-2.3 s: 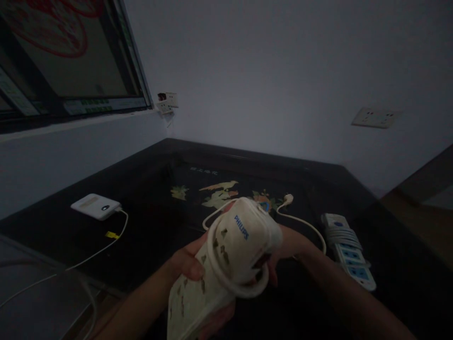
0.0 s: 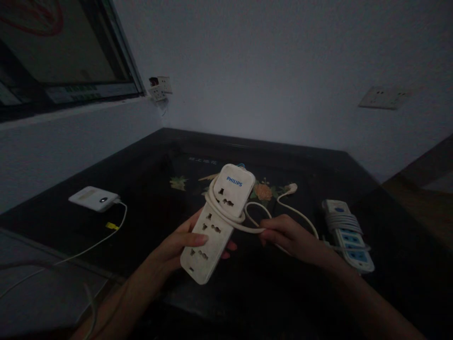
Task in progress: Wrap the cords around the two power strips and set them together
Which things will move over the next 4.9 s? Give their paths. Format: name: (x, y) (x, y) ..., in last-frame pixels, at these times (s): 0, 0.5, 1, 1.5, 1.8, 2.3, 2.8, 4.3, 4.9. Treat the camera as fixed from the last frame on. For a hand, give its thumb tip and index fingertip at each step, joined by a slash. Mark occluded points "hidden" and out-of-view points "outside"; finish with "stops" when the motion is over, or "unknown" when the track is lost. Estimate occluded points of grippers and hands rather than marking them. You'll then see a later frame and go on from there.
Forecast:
white Philips power strip with cord: (219, 223) (226, 218) (228, 270) (224, 265) (224, 252) (220, 225) (218, 217) (238, 277) (229, 223)
left hand: (208, 239)/(224, 212) (210, 228)/(225, 218) (213, 274)/(233, 255) (217, 271)/(229, 252) (213, 259)/(226, 236) (207, 235)/(219, 208) (204, 227)/(215, 199) (210, 286)/(217, 272) (225, 231)/(224, 220)
right hand: (258, 232)/(265, 246) (260, 236)/(264, 249) (257, 248)/(267, 247) (243, 234)/(254, 234) (253, 226)/(253, 233) (251, 242)/(251, 246) (261, 243)/(263, 248) (259, 212)/(268, 215) (239, 221)/(242, 228)

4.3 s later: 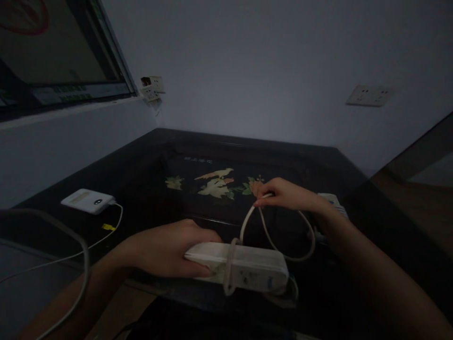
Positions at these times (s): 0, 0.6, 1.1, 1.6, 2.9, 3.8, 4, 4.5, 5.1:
white Philips power strip with cord: (235, 266) (226, 217) (221, 209) (237, 246) (225, 197) (199, 187) (207, 196) (239, 245) (229, 185)
left hand: (208, 275)/(214, 263) (222, 225)/(221, 216) (219, 214)/(220, 209) (215, 258)/(228, 241) (220, 207)/(216, 206) (193, 200)/(202, 193) (192, 226)/(212, 201) (217, 254)/(226, 235) (219, 199)/(215, 193)
right hand: (254, 206)/(262, 209) (235, 214)/(238, 221) (238, 236)/(237, 246) (255, 242)/(265, 246) (255, 250)/(251, 258) (254, 223)/(259, 239) (249, 223)/(256, 234) (241, 199)/(252, 202) (236, 207)/(237, 215)

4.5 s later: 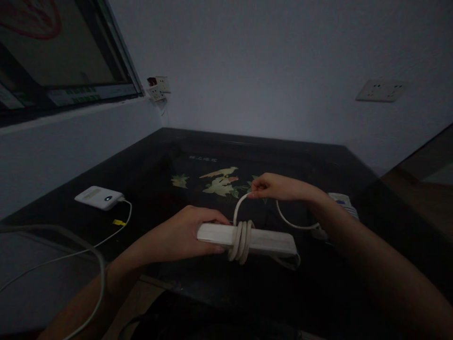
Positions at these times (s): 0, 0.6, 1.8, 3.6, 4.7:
white Philips power strip with cord: (244, 242) (234, 183) (253, 245) (260, 254) (250, 192)
left hand: (223, 251)/(231, 232) (224, 197)/(220, 191) (220, 250)/(233, 230) (224, 249)/(233, 230) (245, 199)/(243, 196)
right hand: (246, 197)/(257, 200) (241, 205)/(242, 212) (246, 230)/(255, 229) (263, 227)/(273, 226) (259, 206)/(254, 205)

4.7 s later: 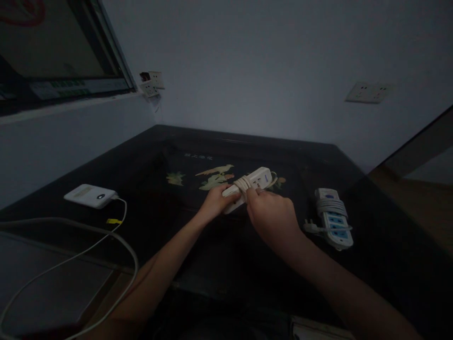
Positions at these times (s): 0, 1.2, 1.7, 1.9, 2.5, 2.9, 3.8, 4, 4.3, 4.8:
white Philips power strip with cord: (246, 188) (247, 189) (242, 197) (242, 196) (245, 199) (259, 205) (287, 201) (290, 201) (293, 203) (295, 205)
white power strip with blue sockets: (333, 217) (333, 217) (333, 217) (333, 217) (333, 217) (333, 217) (333, 217) (333, 205) (330, 211) (330, 211)
left hand: (240, 194)/(239, 192) (250, 203)/(249, 193) (249, 199)/(245, 195) (251, 202)/(243, 191) (254, 206)/(244, 195) (268, 210)/(259, 203) (302, 202)/(286, 201) (307, 204)/(290, 202) (310, 205)/(293, 203) (307, 204)/(284, 195)
right hand: (254, 200)/(250, 200) (261, 207)/(271, 203) (263, 210)/(264, 209) (261, 213)/(265, 210) (265, 215)/(261, 212) (279, 223)/(275, 215) (311, 214)/(307, 207) (325, 211)/(322, 201) (331, 212)/(338, 200) (337, 210)/(340, 200)

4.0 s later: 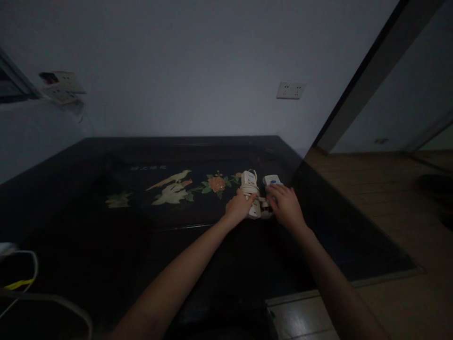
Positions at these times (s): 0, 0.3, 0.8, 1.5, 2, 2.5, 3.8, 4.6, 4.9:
white power strip with blue sockets: (275, 190) (275, 194) (275, 194) (279, 203) stops
left hand: (255, 194)/(244, 195) (257, 194)/(246, 196) (254, 195)/(238, 190) (204, 191)/(205, 198) (204, 213)/(201, 223) (204, 214)/(203, 225) (204, 218)/(206, 226) stops
right hand: (269, 196)/(266, 189) (275, 196)/(279, 184) (278, 194)/(280, 184) (238, 193)/(233, 195) (200, 217)/(205, 234) stops

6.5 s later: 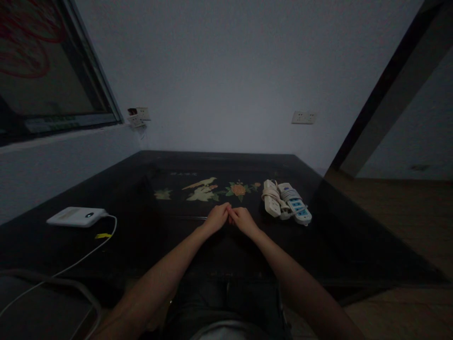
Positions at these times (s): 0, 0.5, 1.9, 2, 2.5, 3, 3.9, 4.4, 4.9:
white Philips power strip with cord: (271, 198) (271, 198) (241, 191) (238, 191) (247, 205) (229, 193) (218, 195) (208, 187) (201, 189)
left hand: (229, 209)/(230, 215) (235, 210)/(235, 217) (241, 199)/(233, 188) (238, 201)/(231, 189) (231, 209)/(239, 194) (220, 201)/(221, 187) (202, 184)/(204, 183) (196, 182)/(192, 182) (193, 182)/(189, 182)
right hand: (226, 207)/(230, 224) (237, 199)/(238, 207) (248, 201)/(245, 190) (246, 201)/(242, 192) (266, 187)/(267, 182) (286, 185)/(286, 189) (322, 187)/(318, 193) (338, 196)/(334, 197) unknown

